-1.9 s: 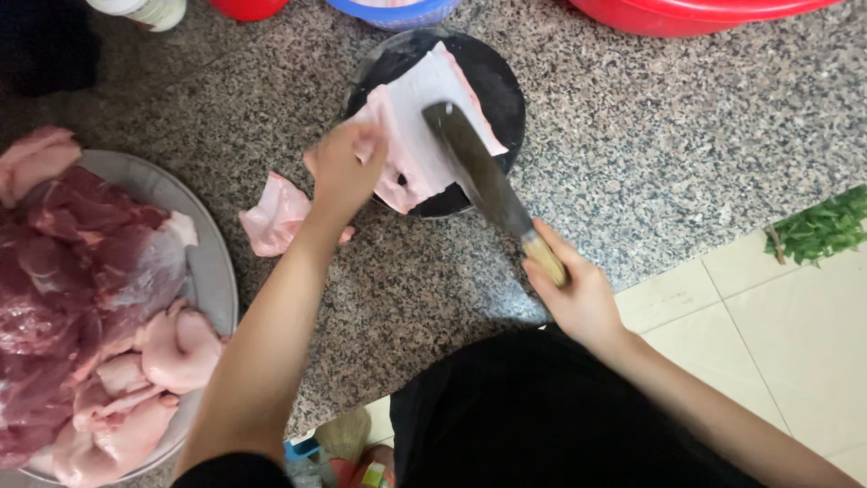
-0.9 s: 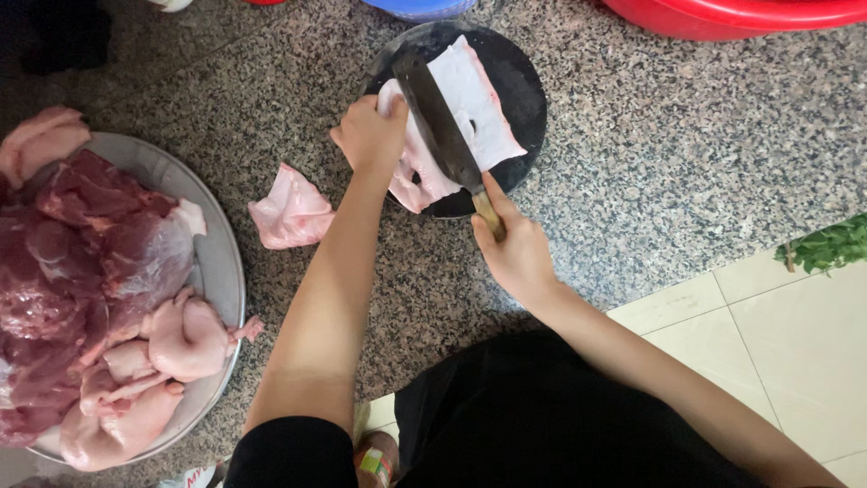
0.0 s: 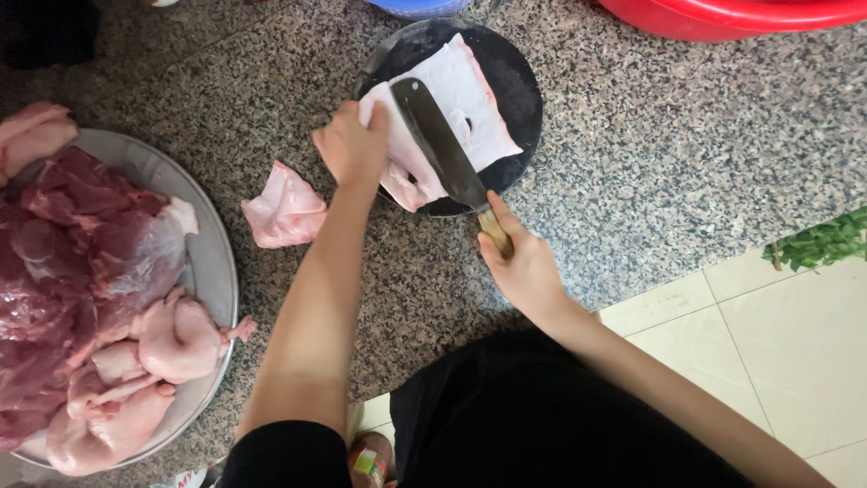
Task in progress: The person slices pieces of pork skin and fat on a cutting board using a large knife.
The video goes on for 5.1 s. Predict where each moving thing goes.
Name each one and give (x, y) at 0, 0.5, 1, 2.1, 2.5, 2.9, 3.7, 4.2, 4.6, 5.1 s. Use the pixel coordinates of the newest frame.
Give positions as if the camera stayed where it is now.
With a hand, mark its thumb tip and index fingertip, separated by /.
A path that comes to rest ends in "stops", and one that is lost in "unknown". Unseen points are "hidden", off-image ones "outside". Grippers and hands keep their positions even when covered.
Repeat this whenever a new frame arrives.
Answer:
large knife with wooden handle: (450, 159) (484, 217) (454, 157) (616, 115) (567, 131) (484, 151) (534, 151) (566, 141) (568, 132) (572, 135)
large pale sheet of pork skin: (440, 122) (435, 124) (426, 132) (455, 16) outside stops
smaller pink piece of fatty pork skin: (283, 209) (283, 209) (283, 209) (283, 209) (283, 209) (300, 209) (357, 187) (440, 124) (437, 126) (442, 139)
left hand: (378, 105)/(363, 118) (380, 132)/(365, 115) (419, 184)/(416, 175) outside (331, 63)/(322, 52) (277, 228)/(260, 237) (325, 134)/(343, 136) (435, 156)/(434, 144) (454, 147)/(454, 156) (403, 109)/(386, 102)
right hand: (484, 236)/(496, 190) (528, 294)/(534, 245) (494, 234)/(502, 188) (612, 224)/(647, 171) (578, 229)/(603, 176) (518, 236)/(530, 185) (554, 242)/(577, 192) (579, 236)/(606, 187) stops

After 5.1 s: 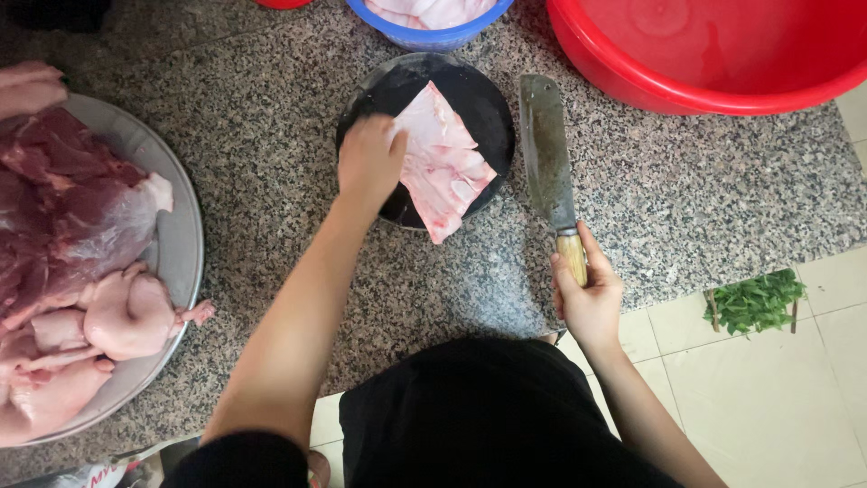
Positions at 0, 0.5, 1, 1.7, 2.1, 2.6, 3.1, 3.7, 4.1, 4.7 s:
large knife with wooden handle: (551, 174) (564, 182) (578, 180) (549, 179) (536, 112) (524, 136) (516, 175) (505, 177) (484, 142) (484, 170)
smaller pink piece of fatty pork skin: (438, 160) (448, 165) (516, 176) (464, 138) (456, 160) (456, 160) (461, 166) (460, 167) (459, 165) (450, 166)
round black cutting board: (425, 141) (425, 141) (425, 141) (425, 141) (425, 147) (429, 167) (421, 162) stops
left hand: (405, 131)/(391, 124) (455, 118)/(434, 121) (527, 156)/(511, 162) (446, 199)/(406, 167) (376, 160)/(342, 130) (371, 151)/(343, 129) (459, 151)/(451, 111) (448, 155)/(439, 113) (450, 160)/(442, 116) (448, 162)/(441, 119)
right hand: (554, 260)/(579, 223) (560, 267)/(587, 233) (571, 266)/(597, 231) (554, 257)/(576, 222) (536, 211)/(545, 201) (510, 231)/(515, 230) (531, 252)/(543, 231) (531, 250)/(538, 213) (505, 212)/(517, 174) (507, 241)/(517, 205)

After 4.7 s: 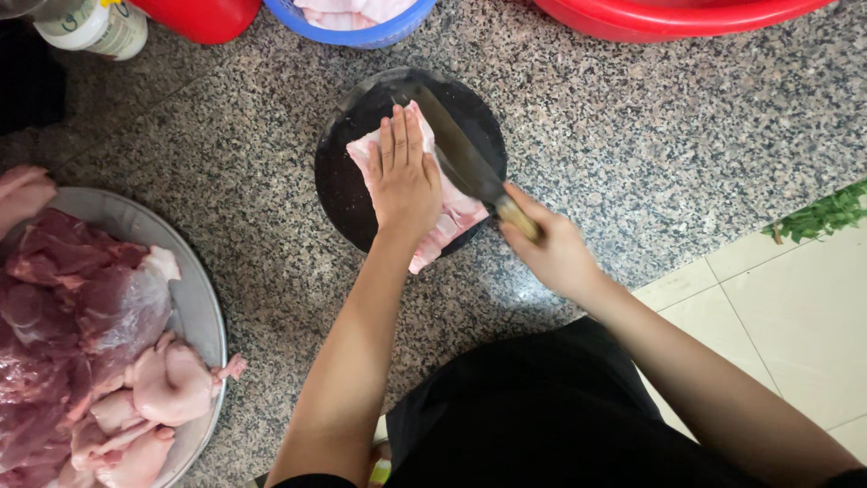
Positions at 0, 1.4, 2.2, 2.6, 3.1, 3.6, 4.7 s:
large knife with wooden handle: (465, 160) (501, 239) (444, 171) (467, 210) (480, 224) (448, 191) (439, 179)
smaller pink piece of fatty pork skin: (417, 183) (396, 191) (368, 168) (367, 190) (376, 189) (371, 183) (319, 165)
left hand: (427, 157)/(407, 113) (448, 211)/(430, 168) (421, 183)/(397, 145) (423, 189)/(388, 152) (428, 178)/(392, 137) (385, 125)/(368, 119) (410, 185)/(395, 148)
right hand: (506, 232)/(510, 189) (540, 316)/(544, 270) (483, 236)/(486, 197) (503, 284)/(505, 239) (511, 302)/(519, 255) (489, 261)/(492, 222) (487, 246)/(484, 200)

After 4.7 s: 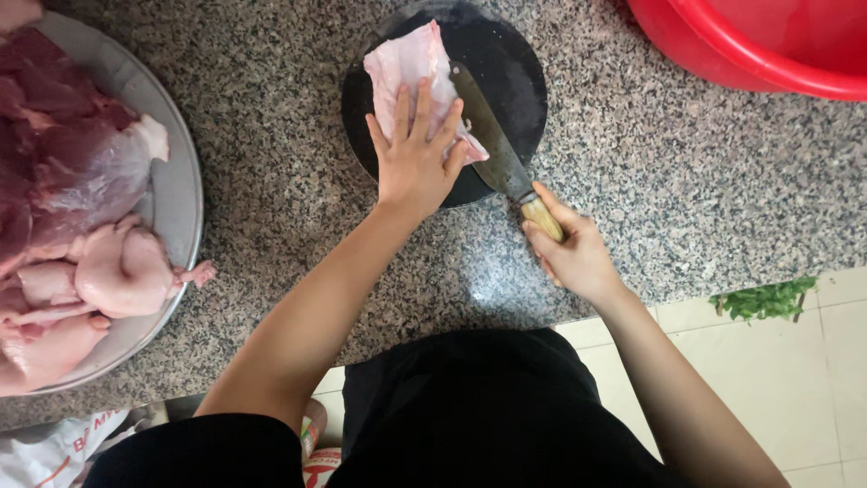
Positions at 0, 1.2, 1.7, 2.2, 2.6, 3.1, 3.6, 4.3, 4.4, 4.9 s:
large knife with wooden handle: (497, 149) (593, 210) (511, 165) (492, 191) (476, 164) (483, 211) (549, 222) (513, 168) (507, 162) (471, 137)
smaller pink piece of fatty pork skin: (417, 92) (429, 100) (425, 110) (412, 97) (406, 90) (414, 96) (422, 112) (433, 111) (434, 112) (412, 116)
left hand: (461, 146)/(459, 102) (483, 157)/(475, 156) (442, 129)/(425, 80) (445, 142)/(435, 97) (443, 135)/(427, 90) (442, 135)/(415, 87) (428, 177)/(435, 181) (435, 106)/(424, 61) (433, 104)/(416, 55) (432, 127)/(409, 67)
right hand: (526, 231)/(532, 184) (625, 303)/(635, 257) (527, 254)/(545, 207) (513, 279)/(528, 237) (488, 252)/(507, 208) (507, 296)/(517, 249) (575, 316)/(587, 270) (525, 258)/(547, 213) (523, 252)/(542, 208) (492, 221)/(507, 183)

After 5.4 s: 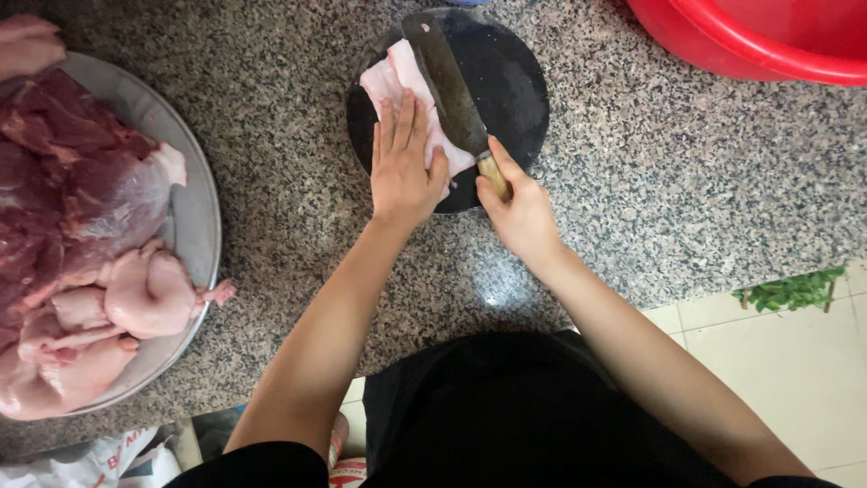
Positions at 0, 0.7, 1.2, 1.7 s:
large knife with wooden handle: (452, 103) (480, 175) (496, 210) (536, 217)
left hand: (438, 149)/(418, 100) (442, 145)/(413, 94) (438, 145)/(403, 101) (405, 138)/(377, 123)
right hand: (484, 183)/(498, 141) (506, 251)/(513, 203) (533, 285)/(536, 233) (569, 304)/(580, 260)

